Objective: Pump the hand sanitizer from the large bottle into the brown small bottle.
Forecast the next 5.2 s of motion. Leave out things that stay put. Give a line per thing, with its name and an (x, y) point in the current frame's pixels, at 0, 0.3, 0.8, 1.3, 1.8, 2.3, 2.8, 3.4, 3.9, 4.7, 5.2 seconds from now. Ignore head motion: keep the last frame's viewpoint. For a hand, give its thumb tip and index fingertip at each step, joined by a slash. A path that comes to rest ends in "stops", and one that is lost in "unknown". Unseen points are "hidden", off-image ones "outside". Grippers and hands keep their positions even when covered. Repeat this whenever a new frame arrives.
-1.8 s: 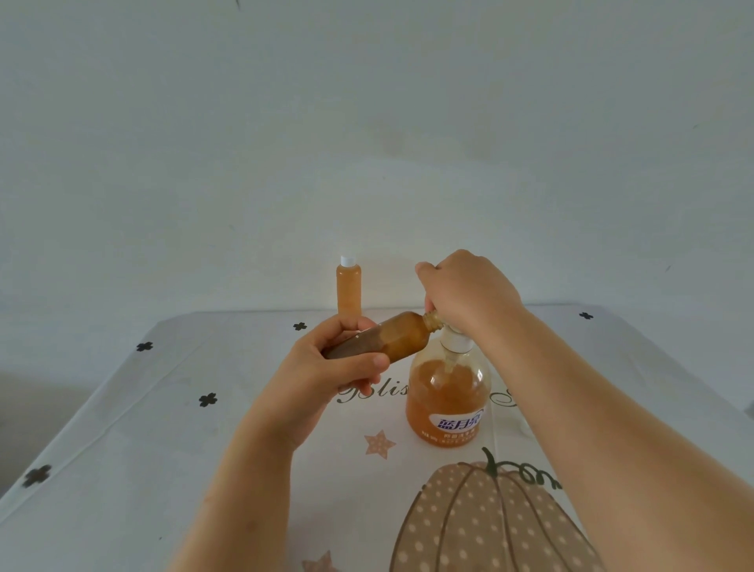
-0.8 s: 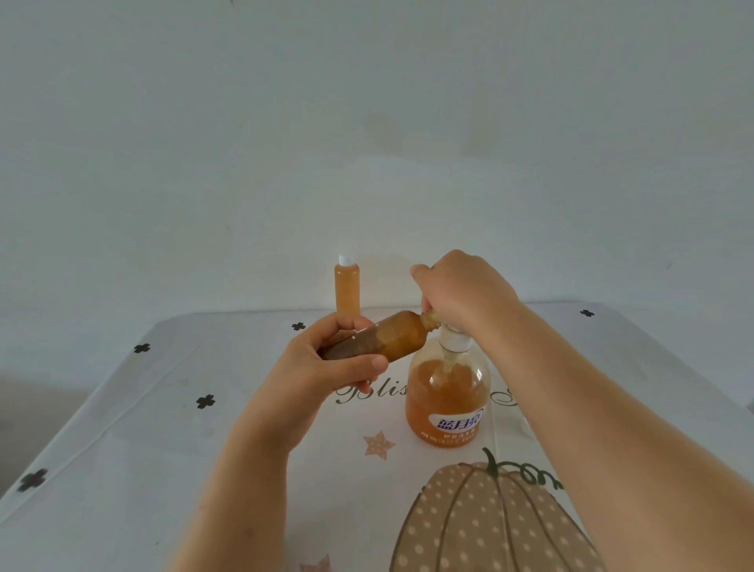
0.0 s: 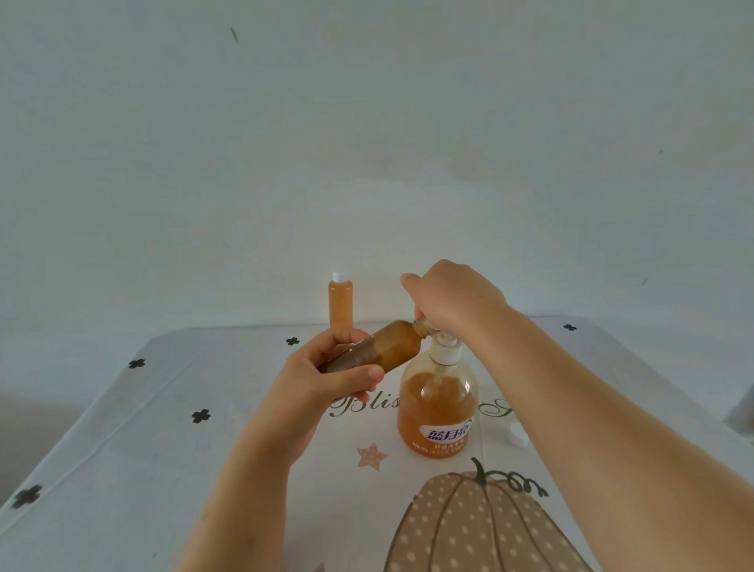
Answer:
left hand: (387, 378)/(380, 349) (386, 388)/(377, 350) (392, 388)/(394, 358) (385, 379)/(383, 346) (388, 388)/(381, 344) (398, 385)/(388, 342) stops

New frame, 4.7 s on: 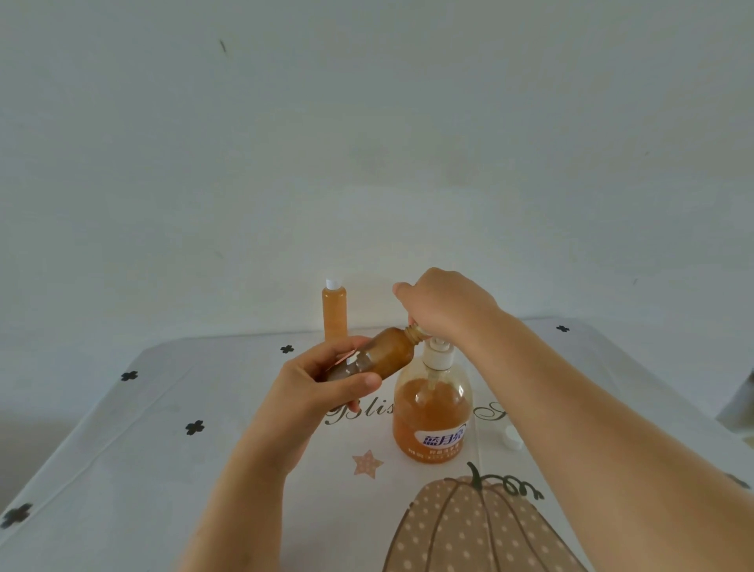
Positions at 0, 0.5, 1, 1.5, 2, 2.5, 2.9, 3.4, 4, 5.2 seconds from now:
small brown bottle: (371, 360) (370, 363) (369, 361) (370, 363) (372, 362) (372, 363) (369, 365) (372, 362) (370, 368) (371, 375)
left hand: (385, 386)/(380, 345) (380, 388)/(378, 346) (385, 388)/(382, 346) (379, 388)/(378, 350) (384, 383)/(385, 347) (385, 386)/(382, 351) (385, 390)/(381, 350) (387, 384)/(384, 347) (389, 408)/(379, 353) (382, 393)/(378, 366)

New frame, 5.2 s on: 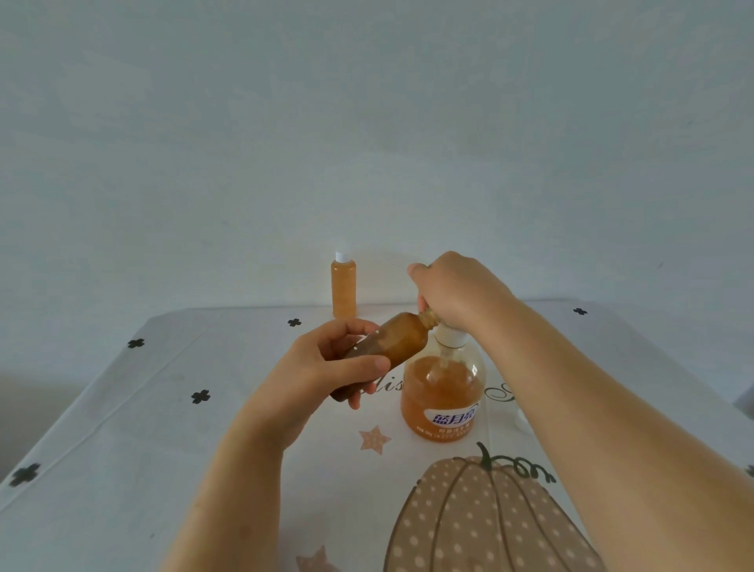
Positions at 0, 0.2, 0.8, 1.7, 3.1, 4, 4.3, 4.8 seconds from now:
right hand: (423, 267)/(422, 301) (424, 265)/(423, 297) (431, 273)/(423, 298) (428, 265)/(425, 294) (439, 278)/(425, 299) (431, 262)/(428, 295) (429, 271)/(423, 303) (428, 262)/(429, 295)

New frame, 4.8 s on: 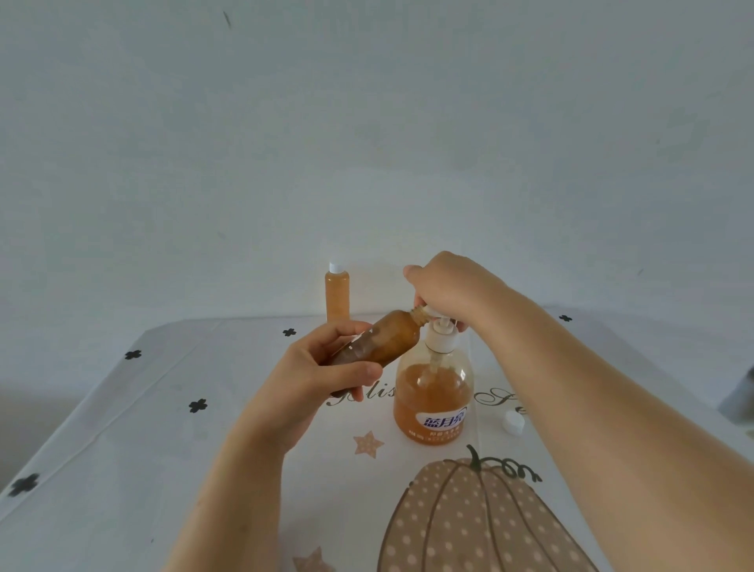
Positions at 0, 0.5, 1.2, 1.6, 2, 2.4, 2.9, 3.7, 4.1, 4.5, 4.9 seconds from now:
left hand: (386, 376)/(383, 337) (378, 384)/(377, 340) (388, 377)/(384, 332) (382, 379)/(383, 332) (380, 384)/(380, 337) (387, 371)/(388, 330) (385, 377)/(386, 340) (386, 368)/(389, 329) (381, 375)/(388, 343) (382, 373)/(392, 355) (372, 355)/(389, 342)
right hand: (417, 272)/(418, 303) (420, 274)/(415, 307) (417, 266)/(420, 301) (417, 271)/(416, 305) (420, 284)/(413, 310) (410, 265)/(417, 301) (430, 292)/(416, 301) (431, 288)/(422, 290) (434, 293)/(416, 289) (427, 291)/(410, 291) (429, 287)/(417, 288)

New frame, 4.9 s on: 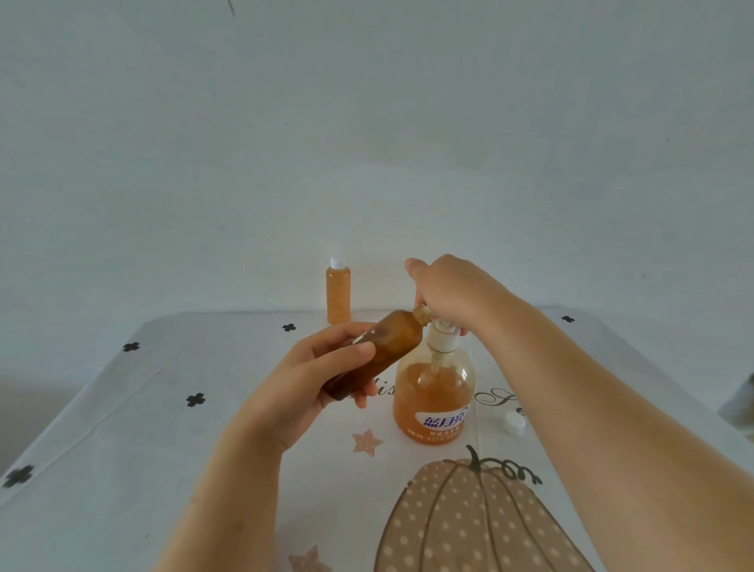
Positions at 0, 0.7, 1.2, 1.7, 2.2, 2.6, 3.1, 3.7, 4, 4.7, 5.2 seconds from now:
left hand: (373, 354)/(390, 340) (382, 368)/(388, 334) (384, 363)/(390, 326) (380, 370)/(385, 328) (381, 362)/(386, 321) (378, 363)/(383, 327) (381, 361)/(387, 321) (381, 365)/(384, 323) (380, 368)/(386, 325) (382, 361)/(387, 320) (384, 370)/(388, 330)
right hand: (432, 285)/(420, 286) (433, 295)/(420, 289) (434, 284)/(420, 294) (426, 290)/(416, 310) (429, 292)/(421, 302) (426, 290)/(416, 311) (421, 271)/(422, 302) (431, 284)/(421, 305) (427, 282)/(421, 308) (433, 286)/(423, 295) (421, 277)/(416, 309)

